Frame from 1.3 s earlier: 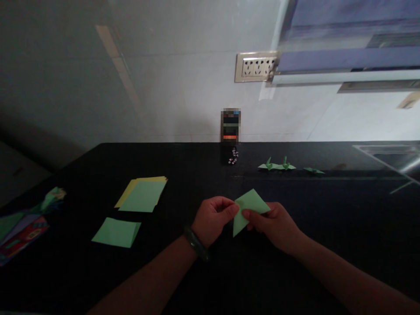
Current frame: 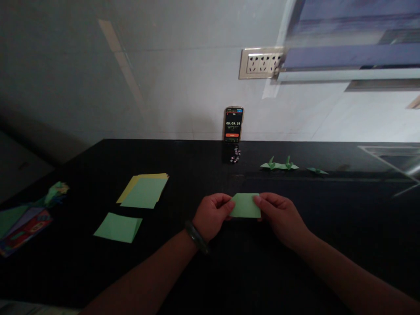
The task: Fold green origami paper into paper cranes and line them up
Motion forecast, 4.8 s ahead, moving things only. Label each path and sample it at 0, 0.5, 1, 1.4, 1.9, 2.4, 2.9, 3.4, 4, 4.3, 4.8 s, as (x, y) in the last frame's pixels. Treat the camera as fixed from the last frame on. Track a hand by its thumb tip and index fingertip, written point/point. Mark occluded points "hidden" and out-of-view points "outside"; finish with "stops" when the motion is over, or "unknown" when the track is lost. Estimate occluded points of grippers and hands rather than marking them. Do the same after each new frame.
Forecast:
green origami paper: (246, 206) (249, 205) (244, 204) (242, 210) (240, 211) (240, 202) (240, 200) (240, 200) (244, 198) (242, 201) (241, 203)
left hand: (238, 203)/(238, 206) (241, 202)/(245, 209) (241, 207)/(239, 207) (237, 204)/(232, 199) (235, 203)/(229, 192) (241, 204)/(241, 203) (241, 213)/(242, 198) (243, 215)/(246, 201) (244, 217)/(247, 215) (244, 214)/(245, 219) (244, 222)/(244, 222)
right hand: (254, 198)/(251, 205) (249, 211)/(248, 210) (250, 202)/(250, 206) (257, 215)/(250, 191) (252, 219)/(238, 214) (251, 214)/(243, 211) (253, 214)/(243, 212) (251, 211)/(247, 212) stops

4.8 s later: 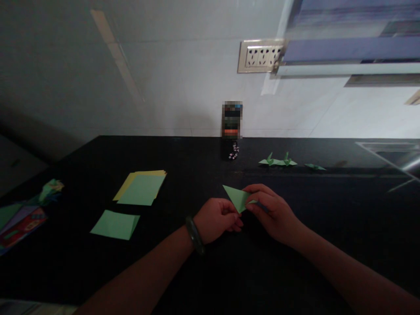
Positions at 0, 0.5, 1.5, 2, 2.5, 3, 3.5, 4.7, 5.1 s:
green origami paper: (239, 199) (238, 201) (238, 201) (238, 202) (240, 203) (240, 199) (242, 202) (243, 207) (247, 200)
left hand: (241, 218)/(242, 219) (240, 216)/(244, 218) (247, 216)/(244, 221) (244, 216)/(242, 219) (248, 216)/(244, 221) (249, 212)/(247, 217) (251, 214)/(251, 220) (254, 222)/(249, 225) (254, 221)/(250, 222)
right hand: (250, 205)/(247, 208) (249, 205)/(246, 208) (247, 206)/(245, 208) (248, 199)/(248, 201) (249, 200)/(251, 204) (245, 210)/(246, 196) (243, 210)/(249, 215) (245, 214)/(251, 217) (248, 202)/(253, 209)

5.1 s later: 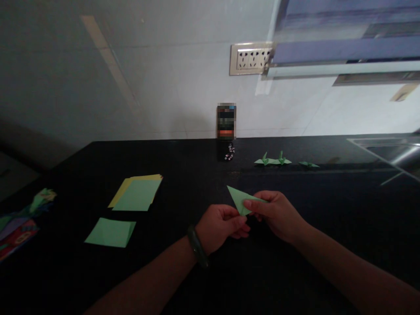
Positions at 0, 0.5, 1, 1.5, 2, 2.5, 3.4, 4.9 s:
green origami paper: (243, 201) (241, 202) (242, 207) (250, 220) (254, 235) (241, 208) (242, 214) (245, 213)
left hand: (250, 221)/(247, 222) (250, 221)/(247, 221) (244, 220)/(242, 232) (249, 232)/(242, 246) (252, 240)/(244, 249) (238, 203)/(234, 209) (238, 204)/(236, 214) (238, 207)/(236, 213)
right hand: (244, 203)/(250, 210) (243, 206)/(250, 213) (242, 209)/(249, 220) (240, 227)/(247, 224) (245, 197)/(251, 213) (248, 203)/(245, 219) (246, 205)/(237, 211) (242, 214)/(239, 212)

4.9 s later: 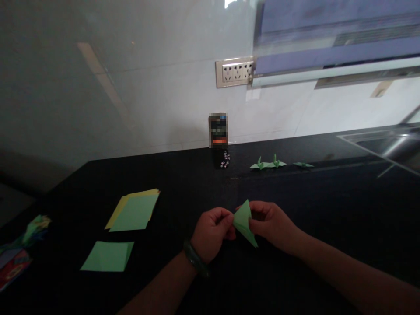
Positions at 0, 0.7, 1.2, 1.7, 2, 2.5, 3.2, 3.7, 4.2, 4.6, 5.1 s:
green origami paper: (243, 221) (248, 220) (245, 228) (236, 229) (234, 220) (239, 214) (242, 219) (242, 221) (242, 223) (243, 220) (244, 215)
left hand: (236, 216)/(235, 223) (242, 219)/(242, 225) (234, 213)/(240, 220) (231, 210)/(231, 216) (228, 206)/(227, 211) (242, 224)/(240, 227) (243, 223)/(244, 228) (240, 224)/(237, 225) (235, 215)/(234, 226) (240, 219)/(239, 221) (241, 222)/(239, 233)
right hand: (241, 223)/(238, 221) (240, 222)/(241, 220) (247, 224)/(232, 219) (249, 238)/(226, 218) (236, 233)/(236, 215) (242, 211)/(245, 212) (242, 214)/(252, 225) (241, 216)/(249, 226) (241, 218)/(251, 228) (242, 215)/(252, 226) (243, 209)/(251, 220)

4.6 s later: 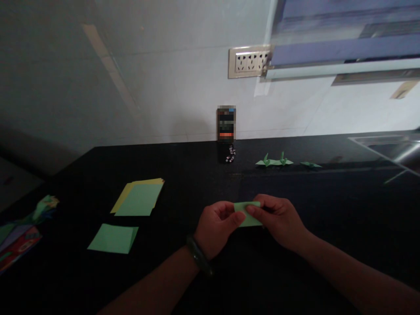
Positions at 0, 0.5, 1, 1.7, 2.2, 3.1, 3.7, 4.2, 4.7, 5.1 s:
green origami paper: (248, 214) (249, 210) (246, 203) (248, 207) (247, 223) (239, 209) (242, 214) (240, 217) (239, 218) (243, 217)
left hand: (245, 213)/(243, 215) (245, 216)/(243, 227) (243, 213)/(242, 224) (246, 217)/(244, 231) (246, 217)/(243, 224) (236, 204)/(228, 202) (236, 203)/(239, 205) (234, 204)/(238, 207) (234, 205)/(236, 209) (238, 207)/(240, 207)
right hand: (247, 209)/(257, 220) (248, 204)/(256, 214) (241, 215)/(242, 219) (247, 206)/(248, 208) (244, 211)/(244, 217) (247, 208)/(251, 208) (250, 213)/(239, 204) (254, 220)/(237, 213) (253, 222)/(236, 215) (252, 211)/(247, 212)

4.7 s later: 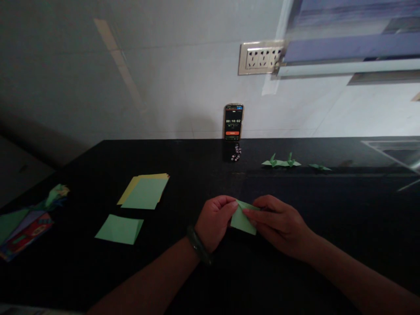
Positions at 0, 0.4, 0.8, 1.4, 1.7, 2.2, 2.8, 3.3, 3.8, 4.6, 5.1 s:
left hand: (240, 203)/(242, 208) (244, 205)/(245, 206) (243, 204)/(245, 208) (243, 205)/(244, 207) (240, 205)/(243, 208) (241, 205)/(242, 207) (244, 204)/(240, 209) (241, 203)/(239, 208) (245, 206)/(243, 212) (252, 214)/(249, 223) (246, 209)/(249, 216)
right hand: (258, 222)/(242, 213) (258, 210)/(252, 212) (256, 211)/(251, 211) (253, 211)/(252, 214) (253, 219)/(245, 213) (255, 223)/(243, 216) (251, 223)/(240, 219) (250, 210)/(246, 207) (242, 215)/(246, 225) (249, 206)/(251, 212) (255, 202)/(251, 201)

